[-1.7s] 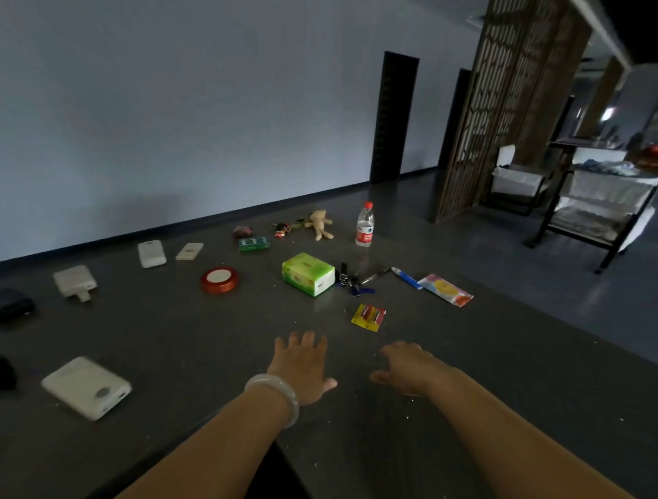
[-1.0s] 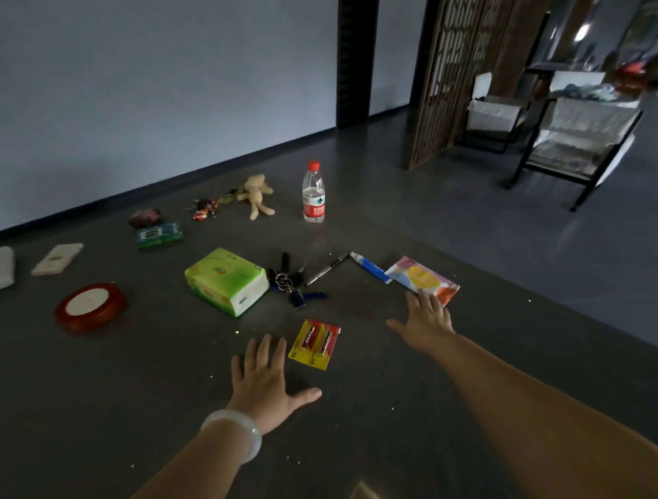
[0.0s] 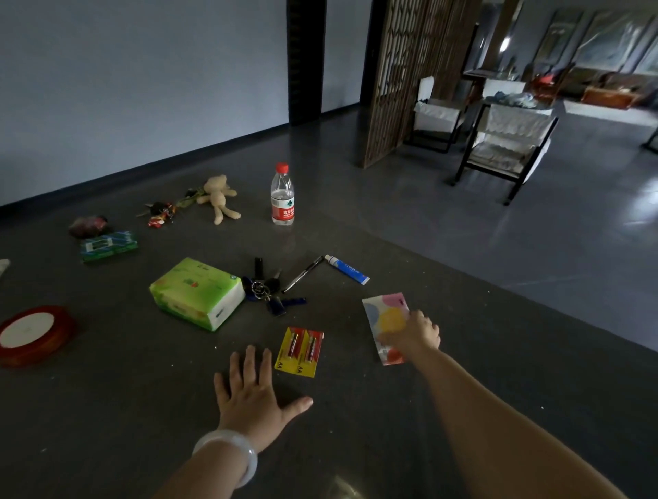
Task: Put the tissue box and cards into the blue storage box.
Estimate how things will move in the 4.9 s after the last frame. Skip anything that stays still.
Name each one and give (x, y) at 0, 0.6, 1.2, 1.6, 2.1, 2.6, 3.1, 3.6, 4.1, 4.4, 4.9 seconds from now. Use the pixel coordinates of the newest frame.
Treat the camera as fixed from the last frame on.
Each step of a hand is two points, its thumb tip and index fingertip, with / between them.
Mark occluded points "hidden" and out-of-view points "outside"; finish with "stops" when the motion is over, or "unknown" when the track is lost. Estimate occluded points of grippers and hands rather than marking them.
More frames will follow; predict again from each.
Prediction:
flat packet with colorful circles: (389, 327) (331, 344) (283, 334) (286, 337) (276, 376) (274, 392) (489, 485) outside hidden hidden hidden
green tissue pack: (197, 293) (197, 293) (203, 290) (209, 315) (222, 392) (225, 383) (428, 480) outside hidden hidden hidden
left hand: (311, 393)/(263, 344) (272, 368)/(238, 326) (227, 310)/(174, 267) (214, 343)/(188, 284) (230, 445)/(191, 337) (227, 386)/(209, 349) outside/(410, 411) unknown
right hand: (378, 339)/(409, 320) (331, 338)/(344, 332) (281, 326)/(293, 319) (284, 332)/(292, 329) (270, 379)/(274, 369) (270, 390)/(274, 383) outside/(514, 484) unknown

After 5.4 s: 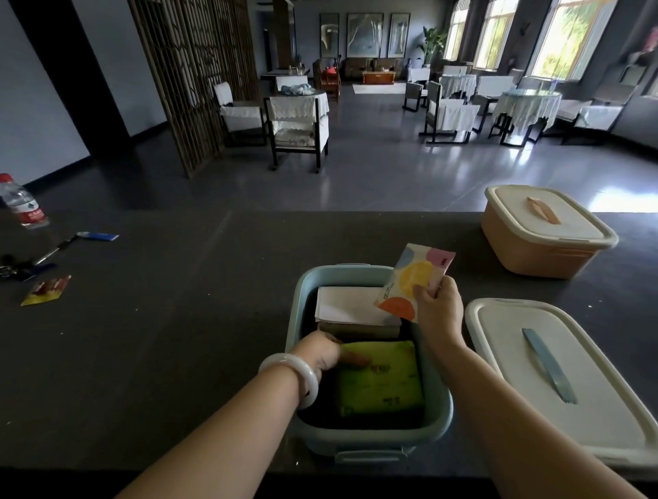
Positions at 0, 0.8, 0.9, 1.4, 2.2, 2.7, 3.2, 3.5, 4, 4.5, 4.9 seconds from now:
flat packet with colorful circles: (414, 282) (415, 282) (414, 282) (413, 283) (413, 283) (413, 283) (417, 283) (419, 283) (373, 308) (361, 364) (362, 363)
green tissue pack: (378, 379) (379, 367) (379, 367) (379, 367) (381, 367) (380, 367) (384, 363) (367, 390) stops
left hand: (380, 365)/(373, 350) (374, 350)/(336, 338) (373, 350)/(335, 341) (370, 360)/(339, 344) (373, 374)/(331, 324) (365, 369)/(337, 345) (372, 361)/(339, 329) (351, 344)/(343, 309) (303, 331)/(289, 306) stops
right hand: (422, 284)/(426, 281) (421, 283)/(425, 280) (419, 284)/(425, 282) (419, 283)/(424, 278) (419, 286)/(423, 285) (418, 284)/(423, 284) (421, 286)/(427, 285) (422, 289)/(427, 287) (380, 315)/(377, 301) (372, 359)/(364, 348) (376, 352)/(370, 334)

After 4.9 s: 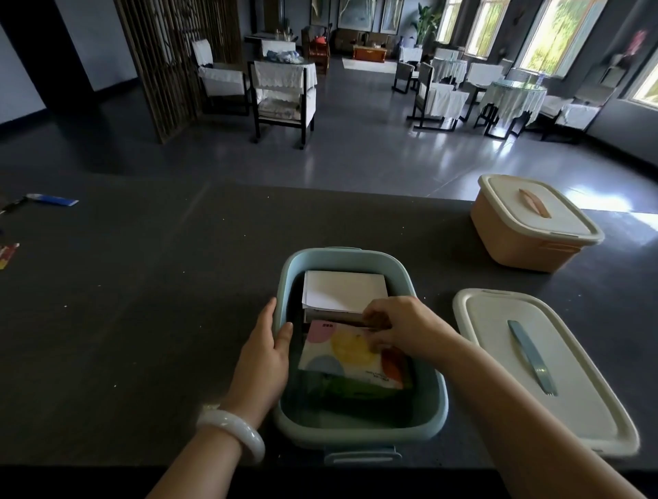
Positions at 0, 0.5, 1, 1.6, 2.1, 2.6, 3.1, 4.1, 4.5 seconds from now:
flat packet with colorful circles: (352, 353) (351, 353) (350, 351) (353, 344) (357, 342) (357, 343) (359, 348) stops
right hand: (367, 342)/(361, 323) (375, 379)/(368, 330) (376, 368)/(375, 321) (380, 368)/(381, 326) (381, 371)/(387, 325) (382, 372)/(388, 327) (386, 375)/(385, 326) (396, 391)/(397, 338) (399, 368)/(400, 332)

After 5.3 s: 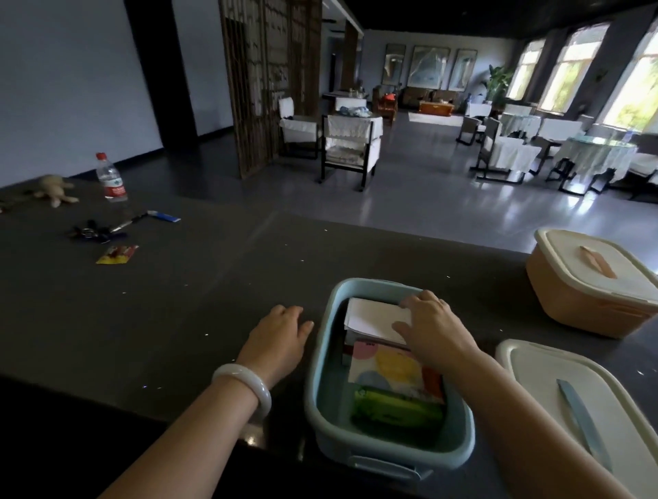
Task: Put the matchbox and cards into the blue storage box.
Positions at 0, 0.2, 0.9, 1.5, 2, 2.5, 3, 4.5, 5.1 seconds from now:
green and blue striped card box: hidden outside outside outside outside outside outside (50, 236) (188, 267)
small cream box: hidden outside outside outside outside outside outside (10, 259) (153, 277)
left hand: (311, 318)/(302, 303) (255, 320)/(245, 307) outside outside outside outside outside (17, 260)/(8, 257) (158, 281)/(160, 270)
right hand: (392, 320)/(398, 298) (320, 305)/(326, 289) (43, 310)/(64, 290) outside outside outside outside (40, 249)/(94, 233) (184, 277)/(238, 275)

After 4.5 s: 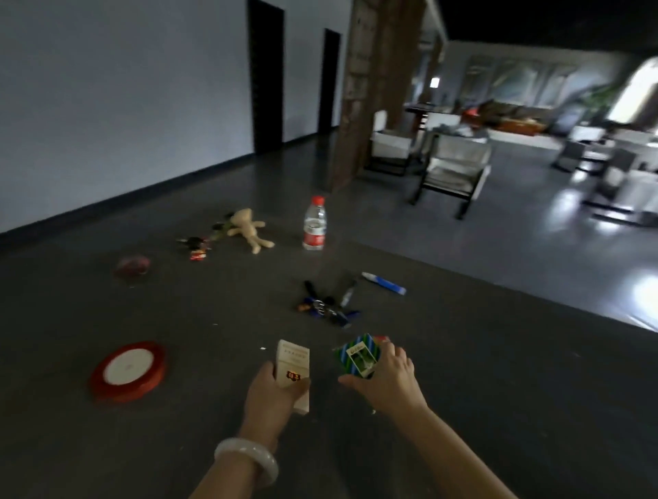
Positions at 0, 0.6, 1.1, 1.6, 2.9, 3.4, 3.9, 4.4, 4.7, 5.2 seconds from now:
green and blue striped card box: (361, 357) outside outside outside outside outside stops
small cream box: (293, 376) outside outside outside outside outside outside outside outside outside
left hand: (307, 383)/(292, 374) outside outside outside outside outside outside outside outside outside
right hand: (339, 370)/(382, 339) outside outside outside outside outside outside outside outside outside

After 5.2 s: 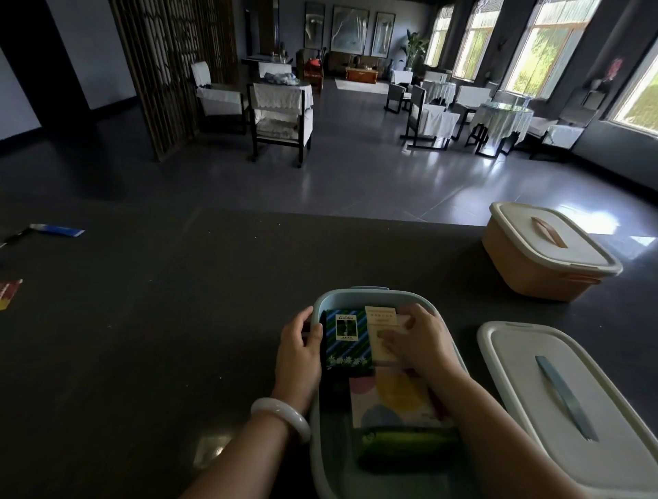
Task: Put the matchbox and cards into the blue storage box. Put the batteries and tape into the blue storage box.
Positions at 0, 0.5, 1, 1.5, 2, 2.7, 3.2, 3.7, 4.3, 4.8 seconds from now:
yellow and red battery pack: (8, 293) (8, 293) (8, 293) (8, 293) (8, 293) (8, 293) (8, 293) outside outside outside
left hand: (317, 320)/(311, 304) (316, 320)/(311, 303) (315, 320)/(311, 304) (317, 318)/(309, 305) (164, 350)/(156, 340) outside outside outside outside outside
right hand: (380, 332)/(396, 309) (356, 360)/(378, 308) (356, 358)/(377, 308) (364, 312)/(371, 294) (202, 326)/(217, 297) outside outside outside outside outside

